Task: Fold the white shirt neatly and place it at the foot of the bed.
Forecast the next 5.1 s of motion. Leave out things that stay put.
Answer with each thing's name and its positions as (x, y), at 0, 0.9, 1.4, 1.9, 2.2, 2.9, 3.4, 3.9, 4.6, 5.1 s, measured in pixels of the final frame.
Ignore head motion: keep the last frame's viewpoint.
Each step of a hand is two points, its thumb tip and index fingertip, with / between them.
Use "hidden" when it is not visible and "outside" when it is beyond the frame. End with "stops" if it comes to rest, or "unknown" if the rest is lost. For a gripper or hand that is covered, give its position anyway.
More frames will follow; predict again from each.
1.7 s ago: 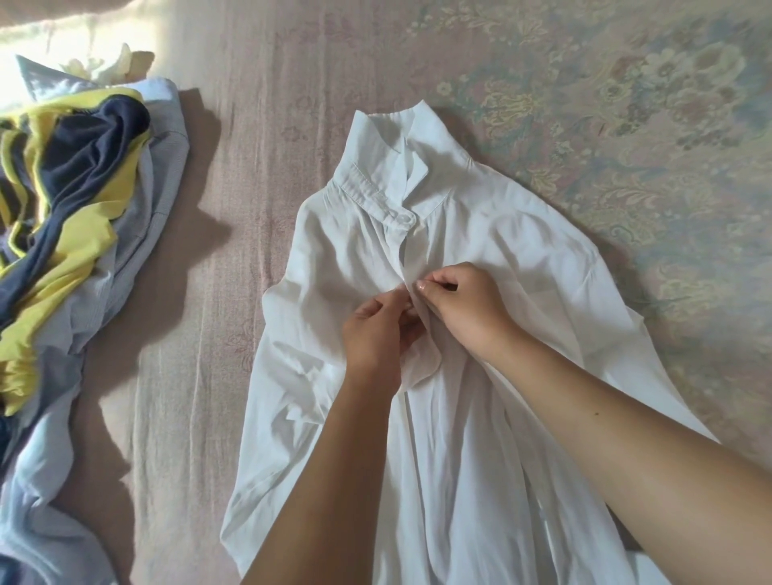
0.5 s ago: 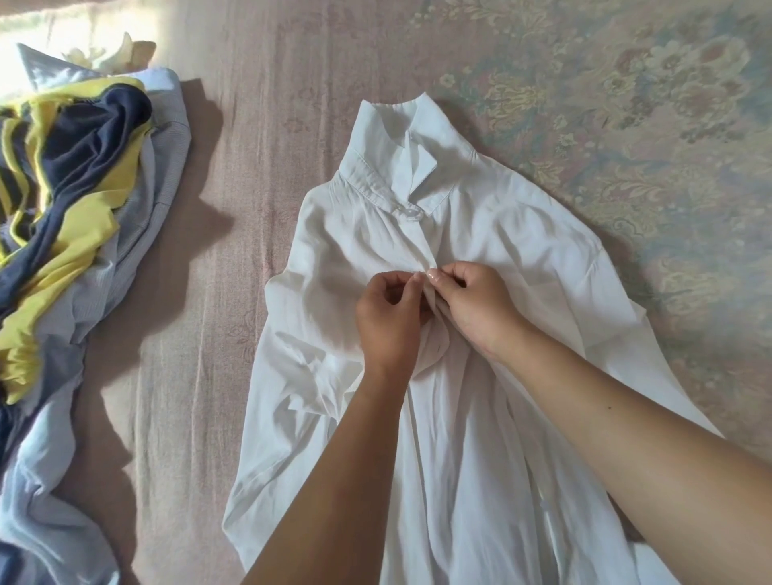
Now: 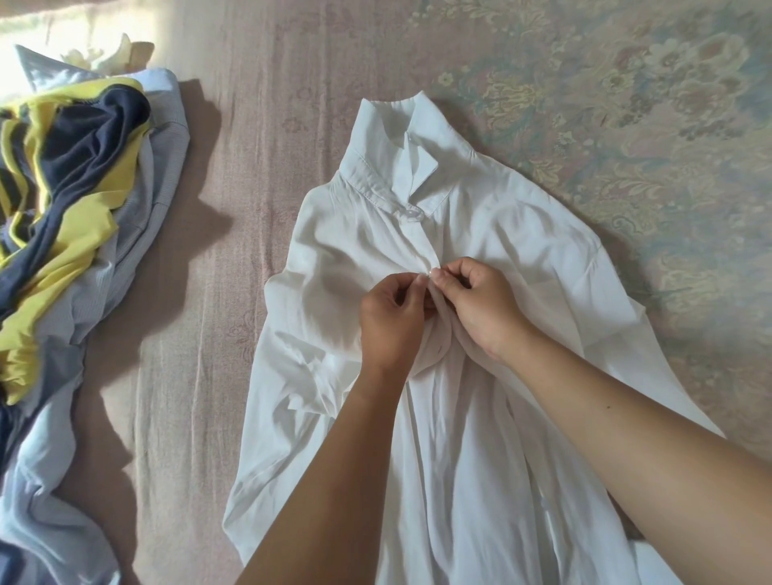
white button-up shirt: (456, 398) (457, 397) (457, 398) (451, 393) (448, 400) (458, 434) (451, 454) (469, 506) outside (448, 473)
left hand: (420, 281)/(429, 287) (429, 284)/(432, 288) (419, 292)/(423, 293) (421, 283)/(428, 282) (389, 272)/(393, 274) (406, 413)/(351, 394) (366, 557)/(352, 560) outside outside/(433, 581) (421, 401)/(415, 401)
right hand: (432, 268)/(429, 280) (434, 274)/(432, 279) (440, 277)/(449, 257) (434, 273)/(436, 263) (470, 256)/(468, 244) (480, 361)/(492, 331) (533, 484)/(545, 501) outside outside/(551, 581) (467, 348)/(474, 340)

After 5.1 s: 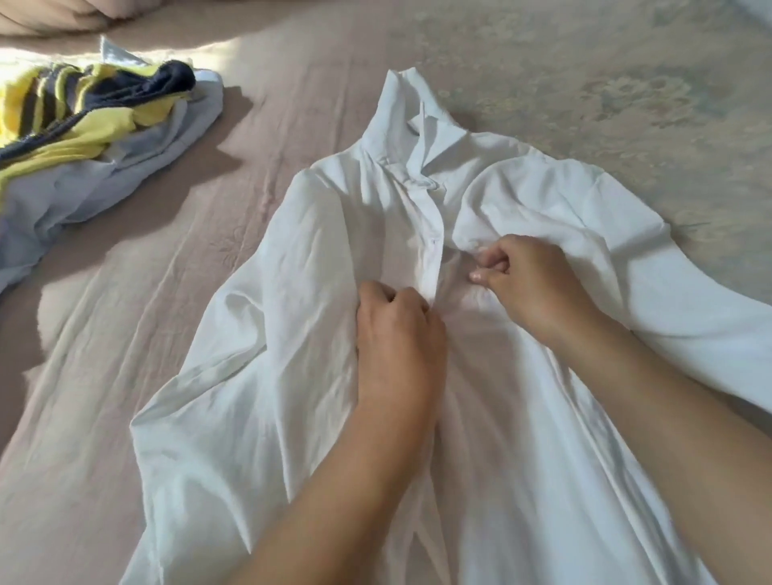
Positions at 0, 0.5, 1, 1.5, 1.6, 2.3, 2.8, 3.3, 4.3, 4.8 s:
white button-up shirt: (458, 386) (438, 369) (436, 401) (442, 402) (439, 398) (444, 403) (446, 403) (448, 401) (472, 473) (466, 485)
left hand: (422, 307)/(415, 312) (423, 261)/(403, 284) (427, 292)/(412, 278) (428, 296)/(414, 278) (420, 277)/(408, 271) (436, 293)/(417, 273) (447, 298)/(438, 308) (441, 292)/(439, 316) (486, 362)/(418, 380) (419, 378)/(419, 396)
right hand: (473, 268)/(480, 264) (469, 260)/(468, 274) (438, 304)/(463, 284) (435, 304)/(464, 288) (436, 298)/(465, 281) (444, 301)/(461, 297) (440, 285)/(461, 286) (452, 286)/(477, 275) (488, 348)/(497, 349) (503, 354)/(536, 402)

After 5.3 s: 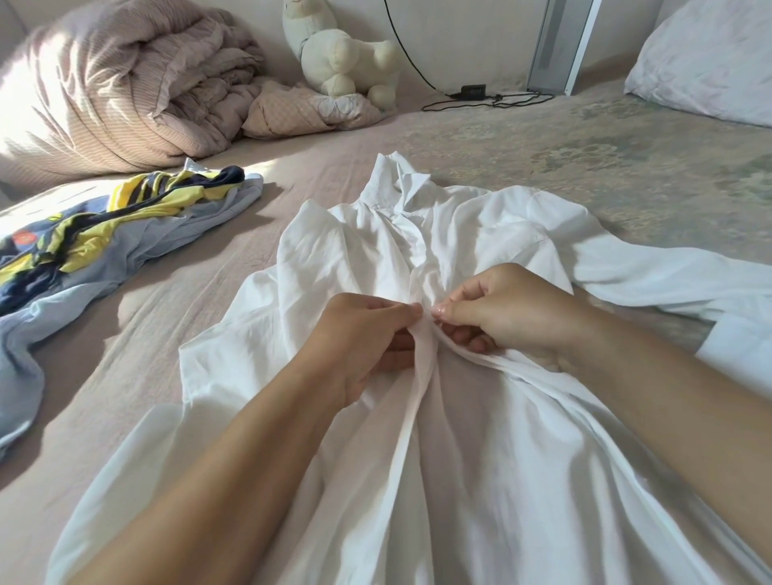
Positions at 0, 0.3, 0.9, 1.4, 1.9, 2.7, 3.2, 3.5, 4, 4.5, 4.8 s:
left hand: (422, 312)/(428, 324) (416, 303)/(436, 320) (420, 307)/(436, 319) (435, 314)/(432, 320) (440, 325)/(434, 324) (427, 300)/(427, 318) (426, 300)/(424, 321) (474, 412)/(417, 367) (425, 377)/(427, 413) (445, 401)/(461, 422) (449, 403)/(466, 425)
right hand: (429, 311)/(438, 327) (427, 311)/(435, 327) (427, 310)/(435, 326) (438, 313)/(434, 330) (432, 313)/(436, 327) (433, 306)/(446, 334) (435, 298)/(441, 309) (466, 380)/(488, 358) (463, 375)/(499, 382) (458, 399)/(476, 433) (456, 392)/(484, 423)

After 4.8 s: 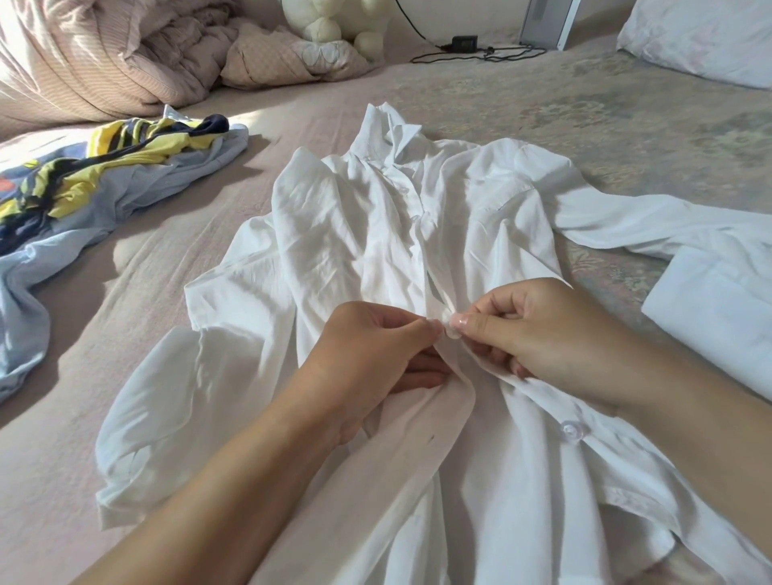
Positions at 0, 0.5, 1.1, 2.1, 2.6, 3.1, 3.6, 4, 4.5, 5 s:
white button-up shirt: (428, 285) (428, 282) (431, 279) (435, 277) (434, 274) (442, 300) (443, 319) (435, 320) (440, 321) (441, 321)
left hand: (440, 328)/(454, 345) (456, 327)/(454, 342) (482, 346)/(443, 346) (453, 305)/(454, 336) (449, 305)/(451, 326) (508, 504)/(433, 448) (490, 442)/(486, 459) (466, 435)/(479, 457) (488, 475)/(497, 454) (499, 460)/(520, 467)
right hand: (446, 317)/(469, 346) (452, 312)/(460, 340) (451, 319)/(462, 348) (463, 311)/(466, 318) (459, 302)/(453, 316) (527, 450)/(549, 425) (483, 451)/(491, 450) (469, 458)/(470, 466) (516, 455)/(476, 462) (515, 470)/(471, 465)

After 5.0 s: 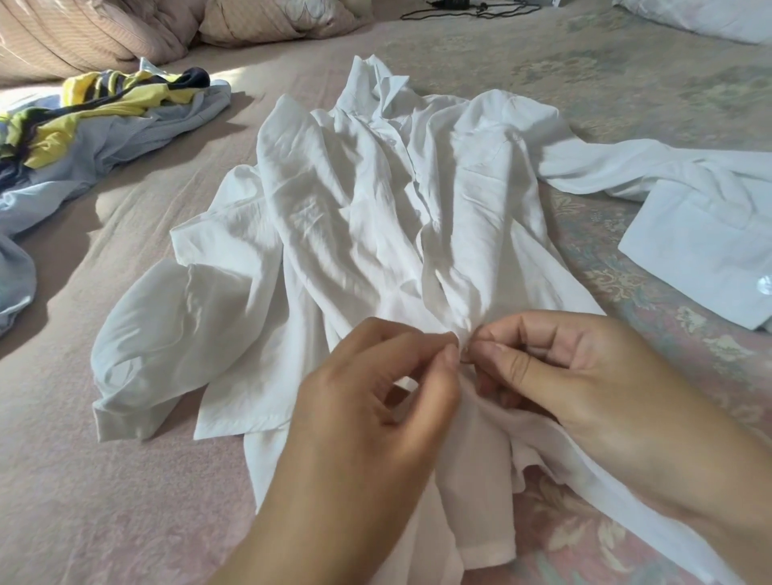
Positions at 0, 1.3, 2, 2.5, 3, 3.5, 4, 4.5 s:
white button-up shirt: (425, 250) (427, 251) (430, 257) (436, 264) (430, 268) (433, 302) (420, 260) (419, 227)
left hand: (473, 357)/(493, 364) (471, 350)/(466, 364) (419, 576)/(382, 504) outside (337, 561)/(351, 495) (358, 208)/(357, 199) (373, 151)/(360, 120) (367, 145)/(360, 130)
right hand: (487, 365)/(448, 368) (473, 353)/(460, 378) (586, 498)/(586, 478) (720, 562)/(570, 417) (642, 501)/(588, 450) (480, 208)/(467, 201) (401, 117)/(405, 99) (407, 129)/(399, 97)

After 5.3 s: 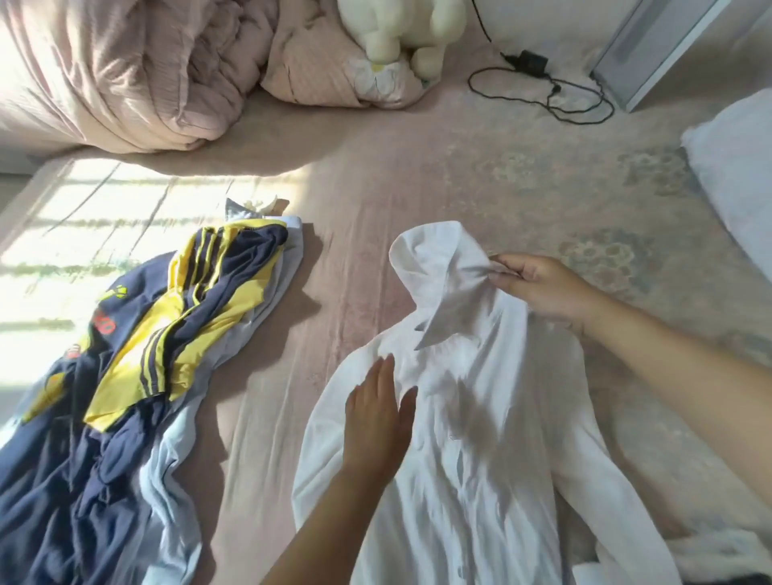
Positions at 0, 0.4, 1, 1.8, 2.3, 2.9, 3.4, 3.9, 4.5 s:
white button-up shirt: (464, 482) (596, 473) hidden hidden hidden hidden hidden hidden hidden
left hand: (412, 387)/(387, 351) (488, 121)/(498, 102) unknown

